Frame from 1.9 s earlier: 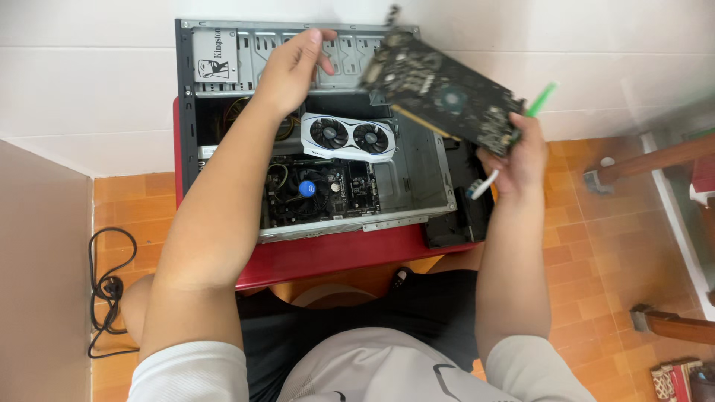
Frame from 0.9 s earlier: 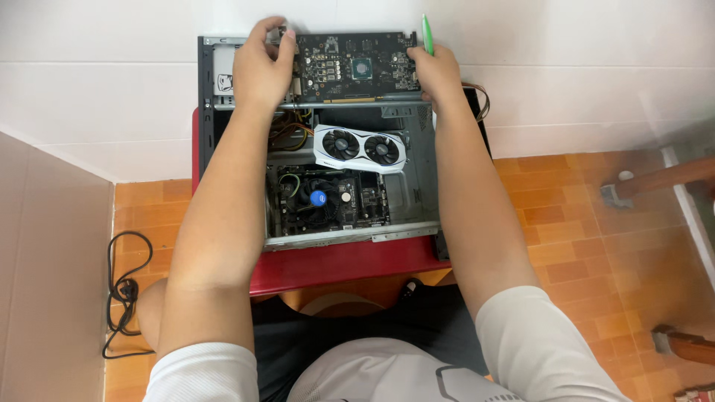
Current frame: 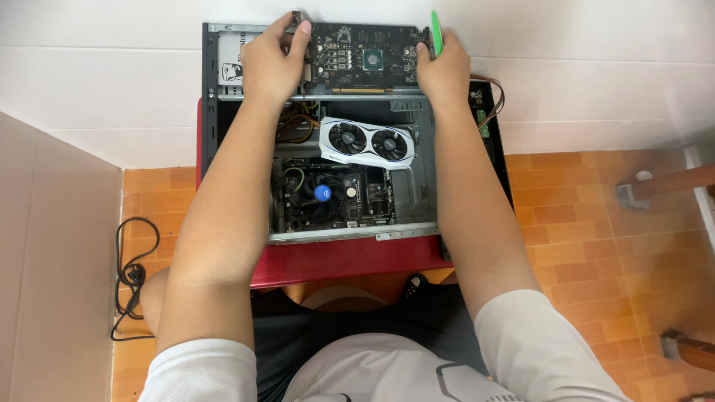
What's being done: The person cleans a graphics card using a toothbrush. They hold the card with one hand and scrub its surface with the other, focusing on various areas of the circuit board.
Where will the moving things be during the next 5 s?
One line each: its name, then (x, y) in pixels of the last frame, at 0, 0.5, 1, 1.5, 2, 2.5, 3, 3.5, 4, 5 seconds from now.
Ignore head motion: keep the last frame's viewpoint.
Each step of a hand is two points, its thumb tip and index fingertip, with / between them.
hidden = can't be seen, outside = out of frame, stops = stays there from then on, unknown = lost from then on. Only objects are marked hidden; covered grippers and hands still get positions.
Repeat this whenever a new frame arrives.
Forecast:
green and white toothbrush: (437, 40) (426, 41) (435, 32) (435, 47) (396, 40) (398, 45) (399, 41) (382, 47) (382, 51) (388, 47)
right hand: (423, 44)/(431, 50) (422, 48)/(420, 54) (428, 25)/(421, 38) (460, 21)/(430, 28) (415, 27)/(397, 37) (416, 26)/(399, 41) (417, 26)/(402, 36) (393, 34)/(387, 44) (394, 32)/(378, 48) (396, 34)/(385, 45)

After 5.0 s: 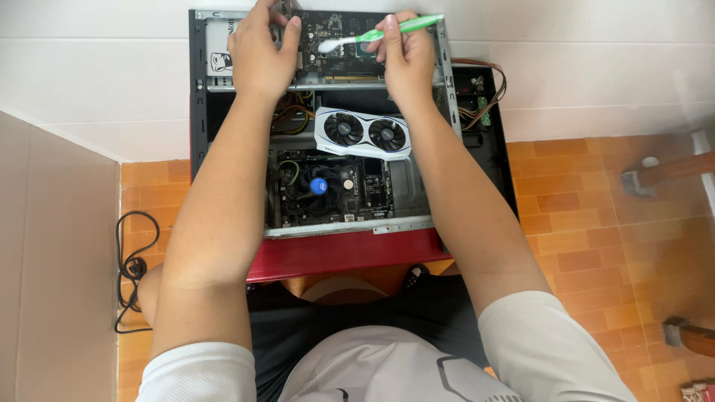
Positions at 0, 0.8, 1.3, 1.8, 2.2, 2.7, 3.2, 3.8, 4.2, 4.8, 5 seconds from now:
green and white toothbrush: (381, 32) (371, 36) (373, 38) (375, 36) (366, 42) (364, 46) (368, 38) (363, 38) (366, 36) (368, 36) (379, 26)
left hand: (292, 21)/(288, 6) (292, 20)/(284, 6) (294, 21)/(281, 0) (293, 18)/(283, 0) (278, 20)/outside (278, 22)/(281, 2) (279, 23)/(280, 1) (281, 23)/outside stops
right hand: (389, 19)/(378, 30) (375, 27)/(368, 38) (380, 29)/(374, 28) (384, 24)/(374, 33) (373, 29)/(366, 42) (370, 31)/(364, 47) (379, 26)/(371, 37) (369, 29)/(362, 37) (372, 29)/(371, 36) (373, 27)/(373, 35) (388, 18)/(390, 26)

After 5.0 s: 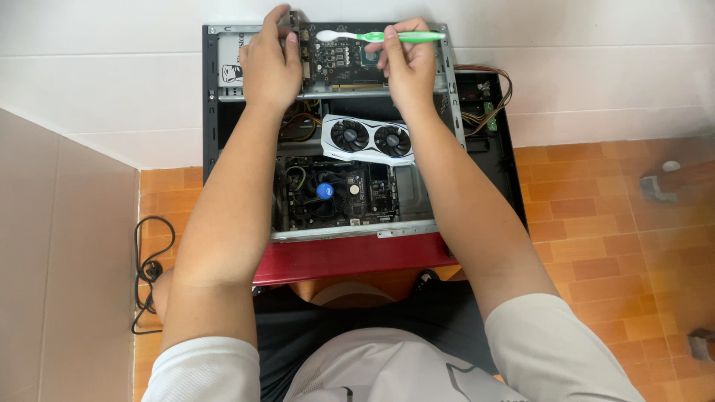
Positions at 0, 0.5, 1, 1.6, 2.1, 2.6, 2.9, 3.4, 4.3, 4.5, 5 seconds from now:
green and white toothbrush: (380, 37) (358, 50) (357, 50) (364, 44) (357, 41) (379, 32) (395, 28) (401, 35) (402, 40) (408, 33) (405, 40)
right hand: (388, 29)/(391, 37) (357, 48)/(364, 56) (357, 48)/(362, 56) (366, 39)/(368, 46) (368, 39)/(355, 44) (396, 26)/(383, 32) (405, 21)/(404, 26) (409, 22)/(401, 35) (412, 23)/(402, 37) (420, 19)/(409, 30) (417, 21)/(403, 37)

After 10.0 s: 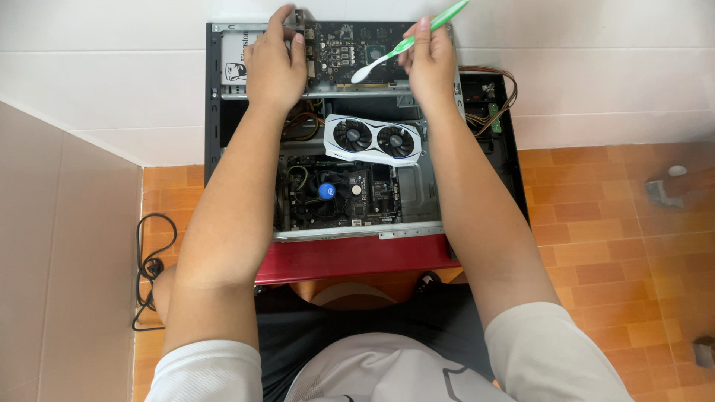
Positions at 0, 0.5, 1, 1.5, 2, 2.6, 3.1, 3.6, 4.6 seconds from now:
green and white toothbrush: (410, 41) (409, 38) (407, 40) (407, 38) (395, 43) (393, 43) (396, 47) (423, 37) (431, 12)
right hand: (425, 19)/(406, 37) (422, 20)/(406, 33) (421, 21)/(406, 36) (422, 22)/(404, 33) (409, 27)/(392, 40) (406, 28)/(388, 39) (411, 26)/(391, 41) (451, 23)/(426, 29) outside/(433, 6)

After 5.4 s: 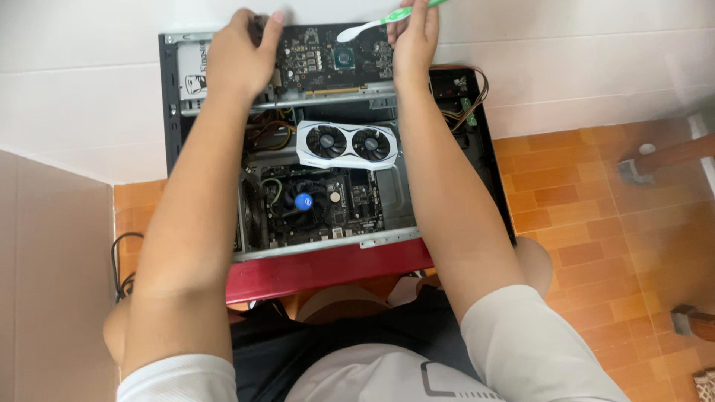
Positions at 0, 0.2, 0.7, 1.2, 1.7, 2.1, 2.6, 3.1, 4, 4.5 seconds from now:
green and white toothbrush: (394, 16) (399, 11) (408, 14) (386, 23) (391, 25) (395, 20) (393, 27) (381, 31) (377, 23) (378, 20)
left hand: (279, 13)/(262, 30) (266, 26)/(263, 26) (259, 30)/(254, 21) stops
right hand: outside/(403, 10) outside/(399, 4) outside/(411, 6) (399, 1)/(384, 19) (404, 1)/(391, 20) outside/(398, 13) (412, 2)/(399, 19) (395, 3)/(381, 20) (392, 3)/(381, 14) (392, 2)/(381, 11)

